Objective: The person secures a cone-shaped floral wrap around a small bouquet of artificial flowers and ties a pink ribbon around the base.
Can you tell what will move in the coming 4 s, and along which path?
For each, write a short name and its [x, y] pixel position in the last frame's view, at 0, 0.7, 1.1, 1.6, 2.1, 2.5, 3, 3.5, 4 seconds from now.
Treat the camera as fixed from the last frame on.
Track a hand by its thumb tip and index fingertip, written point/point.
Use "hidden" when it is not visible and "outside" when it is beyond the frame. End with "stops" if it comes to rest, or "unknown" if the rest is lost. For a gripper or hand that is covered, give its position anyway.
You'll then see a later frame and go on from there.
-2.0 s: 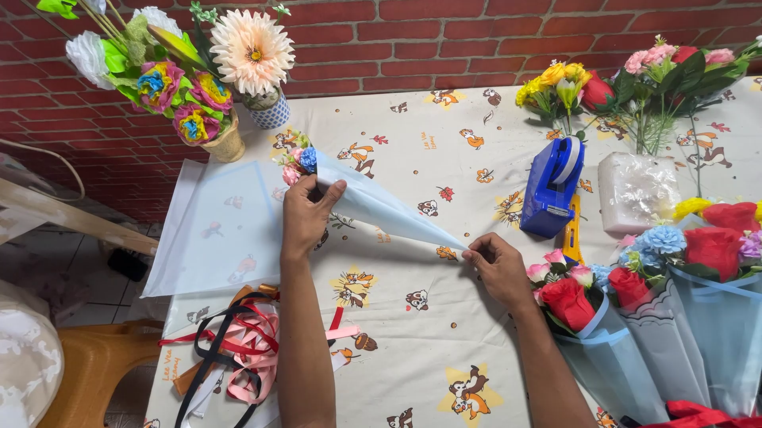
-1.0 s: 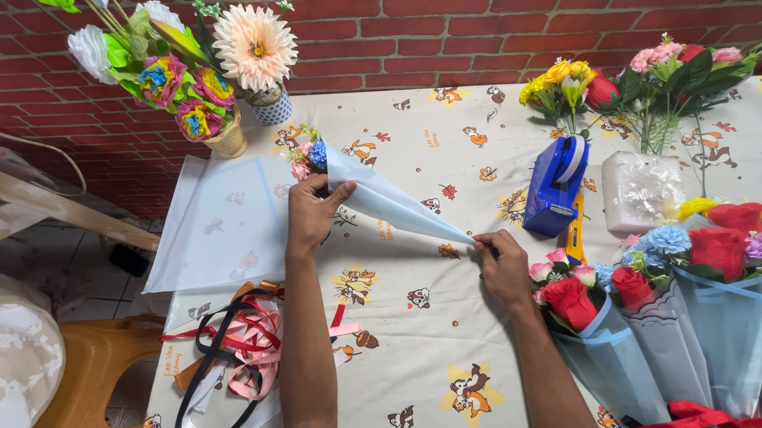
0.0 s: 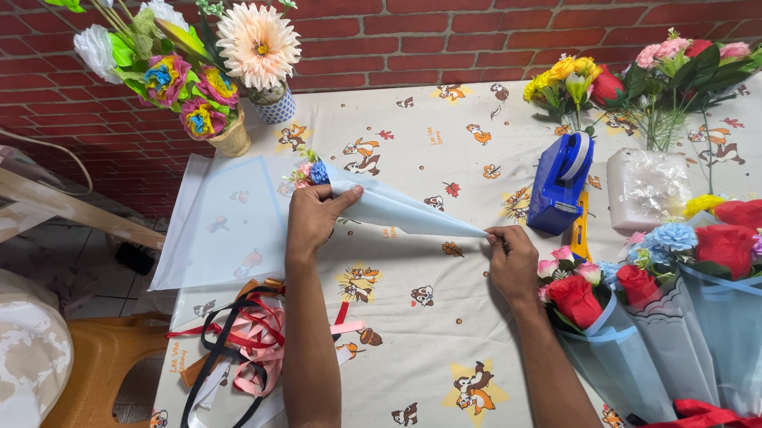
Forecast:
left hand: [362, 190]/[349, 208] [365, 197]/[355, 201] [367, 182]/[352, 183] [374, 183]/[362, 188] [373, 180]/[364, 185] [371, 182]/[362, 188] [368, 182]/[359, 185] [367, 186]/[356, 188] [372, 185]/[364, 192]

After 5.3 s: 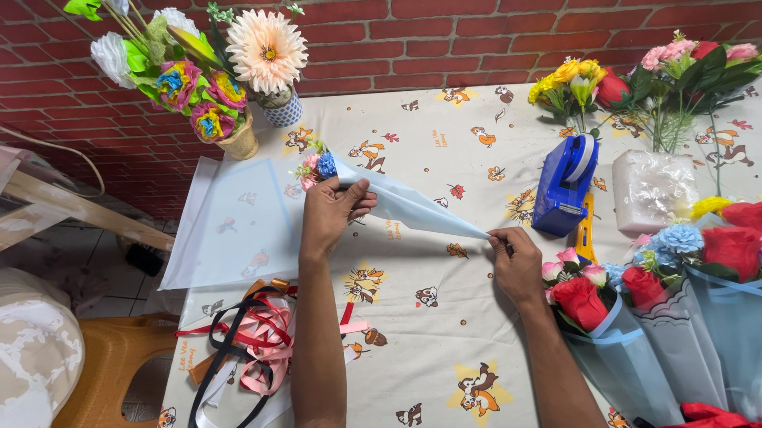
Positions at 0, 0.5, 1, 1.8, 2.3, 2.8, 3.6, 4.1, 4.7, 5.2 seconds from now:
small bouquet in light blue cone wrap: [381, 196] [380, 203] [379, 205] [380, 204] [378, 201] [376, 205] [376, 202] [382, 203] [385, 207] [400, 208]
left hand: [370, 177]/[367, 186] [365, 186]/[360, 195] [365, 186]/[361, 198] [362, 192]/[358, 197] [362, 188]/[358, 193] [358, 188]/[357, 194] [365, 186]/[365, 191] [369, 187]/[371, 191] [374, 191]/[374, 193] [411, 204]/[411, 204]
right hand: [494, 234]/[490, 235] [492, 234]/[488, 237] [490, 236]/[487, 240] [491, 237]/[487, 240] [486, 237]/[488, 241] [494, 236]/[493, 238] [590, 200]/[593, 205] [571, 192]/[573, 199] [566, 228]/[568, 226] [423, 214]/[422, 197]

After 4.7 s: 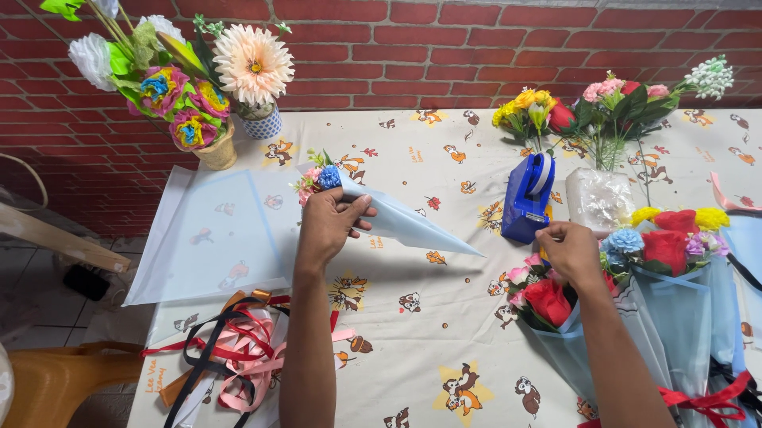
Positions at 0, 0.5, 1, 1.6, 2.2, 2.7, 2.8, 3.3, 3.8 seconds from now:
small bouquet in light blue cone wrap: [380, 214] [398, 213] [392, 214] [386, 217] [384, 218] [386, 216] [386, 216] [389, 219] [403, 223]
left hand: [370, 198]/[368, 201] [408, 209]/[405, 210] [404, 217]/[403, 218] [400, 218]/[399, 220] [397, 220]/[397, 225] [407, 223]/[399, 227] [405, 223]/[400, 224] [400, 228]/[399, 221] [408, 228]/[407, 224]
right hand: [536, 235]/[537, 234] [420, 218]/[418, 203] [415, 213]/[411, 209] [405, 221]/[401, 217] [397, 219]/[398, 212] [394, 217]/[397, 209] [397, 219]/[403, 207] [400, 212]/[410, 201] [421, 199]/[427, 197]

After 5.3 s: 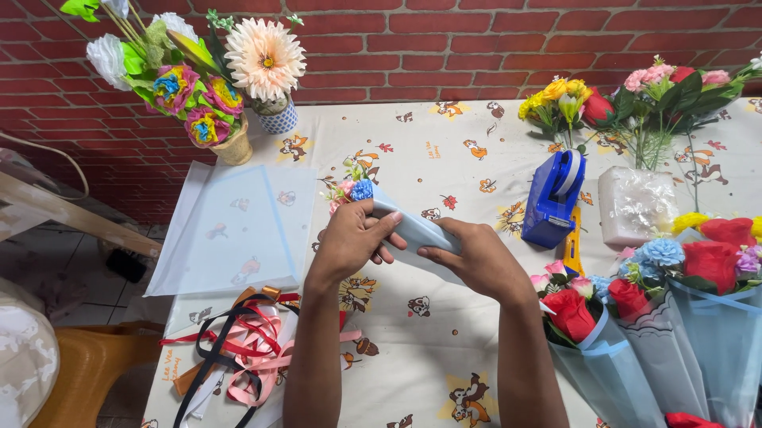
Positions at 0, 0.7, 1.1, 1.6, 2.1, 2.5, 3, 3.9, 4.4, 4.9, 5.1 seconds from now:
small bouquet in light blue cone wrap: [414, 232] [415, 201] [430, 184] [415, 213] [401, 209] [388, 207] [390, 210] [367, 201] [359, 199] [353, 195] [351, 196]
left hand: [400, 215]/[399, 217] [352, 187]/[371, 215] [388, 220]/[383, 158] [419, 200]/[398, 161] [402, 202]/[392, 165] [389, 199]/[373, 162] [379, 201]/[375, 169] [355, 191]/[341, 165] [345, 186]/[328, 158] [337, 186]/[320, 157] [334, 189]/[315, 159]
right hand: [423, 255]/[426, 226] [432, 235]/[438, 199] [447, 229]/[448, 212] [419, 289]/[419, 303] [415, 323]/[403, 327] [420, 323]/[408, 323] [421, 332]/[405, 324] [429, 320]/[430, 304] [427, 320]/[431, 317] [429, 311]/[433, 310] [431, 307]/[434, 310]

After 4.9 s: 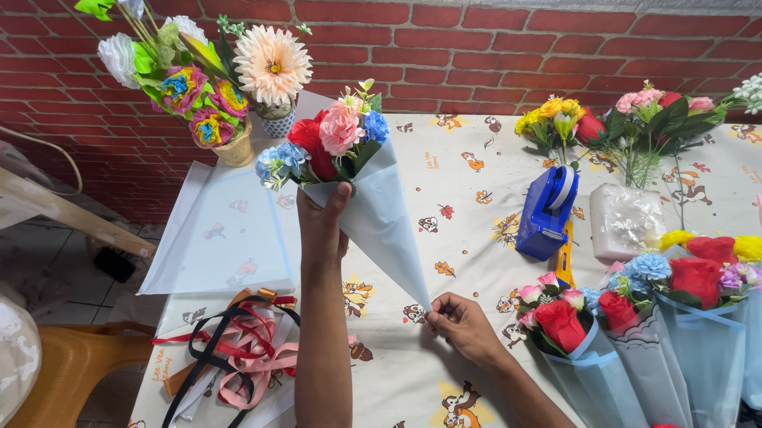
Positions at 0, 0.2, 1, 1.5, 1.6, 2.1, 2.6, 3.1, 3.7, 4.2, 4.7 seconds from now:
small bouquet in light blue cone wrap: [360, 197] [358, 198] [358, 200] [361, 198] [366, 199] [404, 212] [421, 223] [434, 231] [423, 222] [391, 206] [356, 197]
left hand: [348, 186]/[330, 158] [344, 189]/[325, 160] [344, 189]/[324, 158] [342, 189]/[324, 160] [352, 192]/[332, 161] [394, 197]/[371, 170] [419, 209]/[409, 184] [436, 223]/[427, 197] [424, 214]/[412, 183] [384, 191]/[365, 170] [333, 175]/[310, 159]
right hand: [428, 315]/[432, 314] [431, 310]/[434, 313] [430, 312]/[432, 318] [436, 308]/[446, 312] [433, 312]/[428, 314] [429, 251]/[416, 241] [452, 239]/[440, 208] [492, 221]/[485, 214] [429, 286]/[420, 253] [418, 301]/[406, 284] [424, 319]/[427, 317]

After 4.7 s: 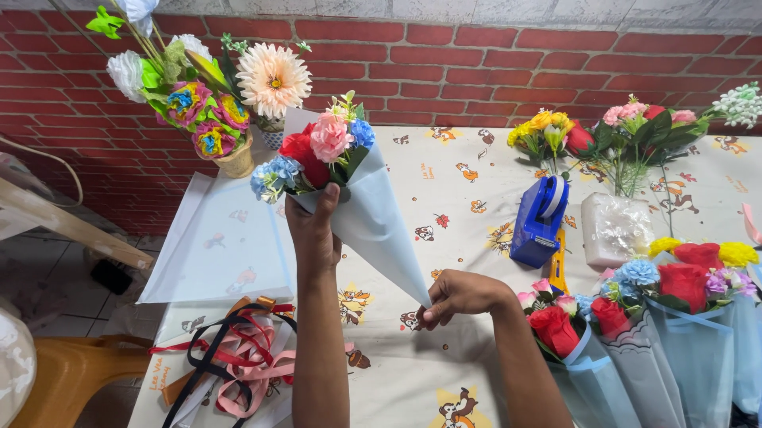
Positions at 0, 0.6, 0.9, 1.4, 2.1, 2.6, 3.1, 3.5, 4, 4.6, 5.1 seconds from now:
small bouquet in light blue cone wrap: [355, 204] [344, 203] [379, 203] [424, 215] [438, 230] [436, 239] [436, 236] [435, 225] [429, 226] [437, 224] [436, 223]
left hand: [333, 183]/[312, 168] [321, 179]/[297, 163] [368, 187]/[351, 170] [430, 218]/[401, 170] [416, 213]/[428, 205] [399, 218]/[403, 223] [414, 212]/[393, 219] [412, 204]/[390, 214] [384, 209]/[384, 210] [401, 204]/[398, 206] [401, 199]/[396, 199]
right hand: [421, 323]/[424, 321] [424, 315]/[422, 313] [444, 239]/[428, 224] [433, 246]/[436, 210] [442, 253]/[447, 219] [443, 260]/[443, 228] [442, 258]/[444, 227] [440, 254]/[447, 220] stops

